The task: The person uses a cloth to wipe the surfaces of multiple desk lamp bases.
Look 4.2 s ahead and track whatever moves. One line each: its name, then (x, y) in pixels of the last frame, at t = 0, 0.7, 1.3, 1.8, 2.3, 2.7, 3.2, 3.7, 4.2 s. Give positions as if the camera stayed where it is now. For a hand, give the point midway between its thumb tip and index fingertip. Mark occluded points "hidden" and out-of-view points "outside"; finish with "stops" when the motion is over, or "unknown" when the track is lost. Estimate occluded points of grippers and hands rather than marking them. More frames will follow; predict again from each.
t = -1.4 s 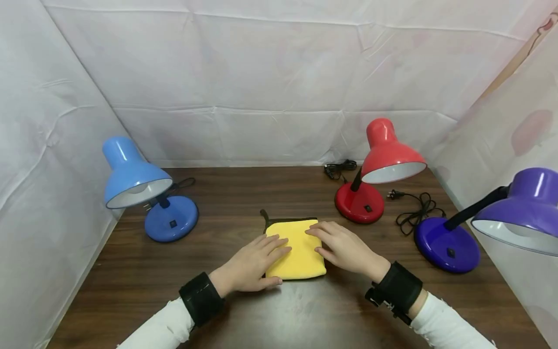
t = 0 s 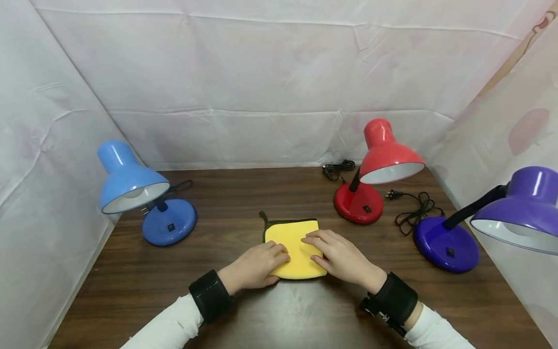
yellow cloth with dark trim: (295, 249) (292, 245) (292, 239) (292, 240) (293, 242) (292, 242) (302, 237) (309, 234) (319, 235)
left hand: (282, 272) (282, 260) (284, 247) (284, 247) (284, 250) (277, 244) (245, 235) (201, 228) (160, 209)
right hand: (306, 254) (304, 255) (297, 252) (296, 251) (297, 251) (301, 245) (311, 237) (318, 234) (329, 234)

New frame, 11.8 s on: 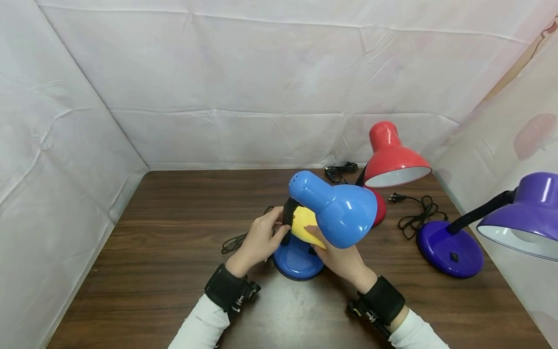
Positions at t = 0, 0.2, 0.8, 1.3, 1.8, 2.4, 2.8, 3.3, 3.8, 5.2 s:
yellow cloth with dark trim: (308, 226) (308, 227) (308, 233) (315, 247) (312, 241) (307, 231) (305, 227) (305, 226) (308, 233) (311, 240)
right hand: (308, 240) (305, 245) (306, 256) (308, 272) (305, 267) (307, 251) (305, 236) (304, 233) (307, 251) (307, 261)

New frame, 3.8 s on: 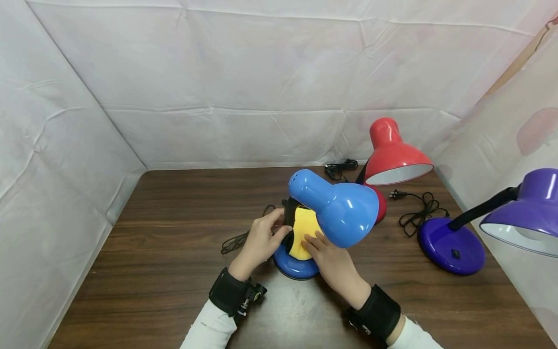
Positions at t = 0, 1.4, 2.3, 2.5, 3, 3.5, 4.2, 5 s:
yellow cloth with dark trim: (308, 232) (311, 239) (304, 225) (305, 225) (308, 231) (314, 245) (314, 247) (305, 228)
right hand: (307, 250) (307, 260) (304, 234) (305, 236) (307, 253) (308, 269) (307, 269) (303, 243)

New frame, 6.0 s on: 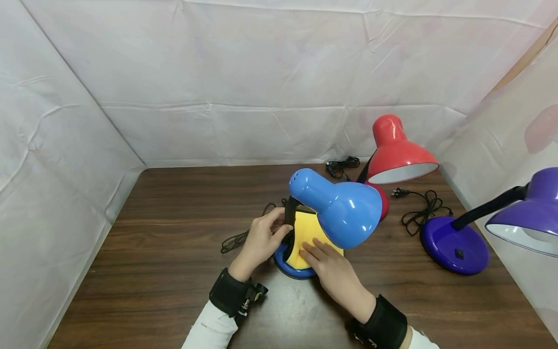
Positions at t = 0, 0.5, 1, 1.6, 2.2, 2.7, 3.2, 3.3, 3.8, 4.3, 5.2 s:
yellow cloth with dark trim: (311, 237) (315, 252) (314, 249) (309, 234) (305, 226) (305, 225) (306, 229) (307, 231) (312, 241) (314, 248) (305, 225)
right hand: (307, 260) (304, 274) (306, 274) (305, 256) (305, 240) (305, 240) (305, 249) (306, 251) (309, 264) (309, 271) (305, 240)

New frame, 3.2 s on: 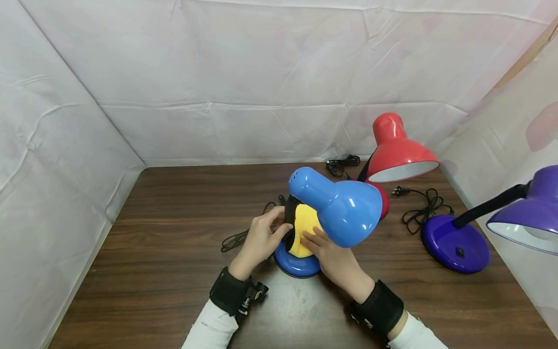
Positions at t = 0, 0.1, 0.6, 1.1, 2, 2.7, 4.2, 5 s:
yellow cloth with dark trim: (306, 228) (307, 230) (312, 240) (315, 247) (305, 224) (306, 225) (315, 248) (306, 226)
right hand: (305, 248) (306, 250) (309, 263) (309, 270) (306, 238) (306, 241) (310, 272) (306, 241)

